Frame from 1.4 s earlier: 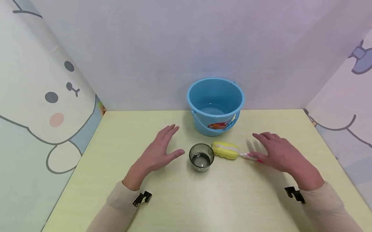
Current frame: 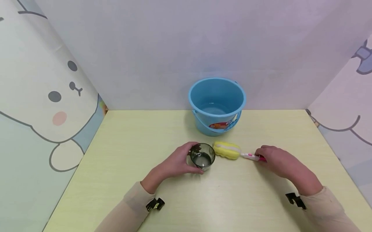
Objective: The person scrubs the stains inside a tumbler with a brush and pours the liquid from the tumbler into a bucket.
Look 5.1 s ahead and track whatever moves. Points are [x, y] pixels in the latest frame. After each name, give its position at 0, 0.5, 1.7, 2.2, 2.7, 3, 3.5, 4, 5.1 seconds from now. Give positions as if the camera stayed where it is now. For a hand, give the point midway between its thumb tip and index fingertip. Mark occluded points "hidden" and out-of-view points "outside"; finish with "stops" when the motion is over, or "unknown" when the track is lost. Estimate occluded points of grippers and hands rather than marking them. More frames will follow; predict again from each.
yellow sponge brush with pink handle: [248, 156] [249, 154] [255, 137] [244, 135] [233, 135] [224, 136] [216, 139] [211, 138] [215, 140]
right hand: [260, 164] [261, 160] [271, 142] [261, 135] [251, 133] [237, 131] [225, 134] [219, 133] [221, 137]

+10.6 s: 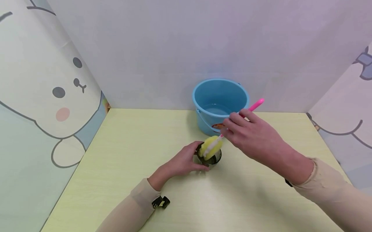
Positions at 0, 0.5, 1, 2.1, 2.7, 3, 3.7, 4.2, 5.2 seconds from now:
yellow sponge brush with pink handle: [224, 134] [228, 134] [229, 136] [226, 134] [233, 133] [236, 135] [233, 138] [229, 137] [239, 135]
right hand: [234, 134] [238, 135] [239, 138] [235, 137] [243, 135] [246, 136] [242, 141] [239, 139] [251, 139]

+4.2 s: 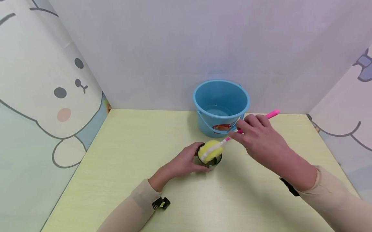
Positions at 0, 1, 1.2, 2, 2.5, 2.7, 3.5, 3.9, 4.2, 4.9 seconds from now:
yellow sponge brush with pink handle: [230, 137] [239, 136] [242, 136] [249, 137] [253, 138] [254, 138] [261, 140] [266, 140] [269, 141] [268, 147]
right hand: [239, 140] [251, 139] [254, 140] [262, 141] [265, 141] [266, 141] [272, 144] [278, 144] [281, 146] [279, 152]

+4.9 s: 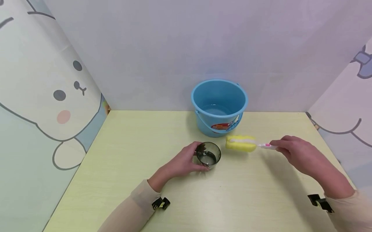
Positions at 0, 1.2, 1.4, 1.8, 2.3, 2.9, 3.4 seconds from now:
yellow sponge brush with pink handle: [266, 146] [256, 160] stops
right hand: [278, 151] [266, 167] [266, 168] [265, 161] [264, 130] [258, 102] [250, 87]

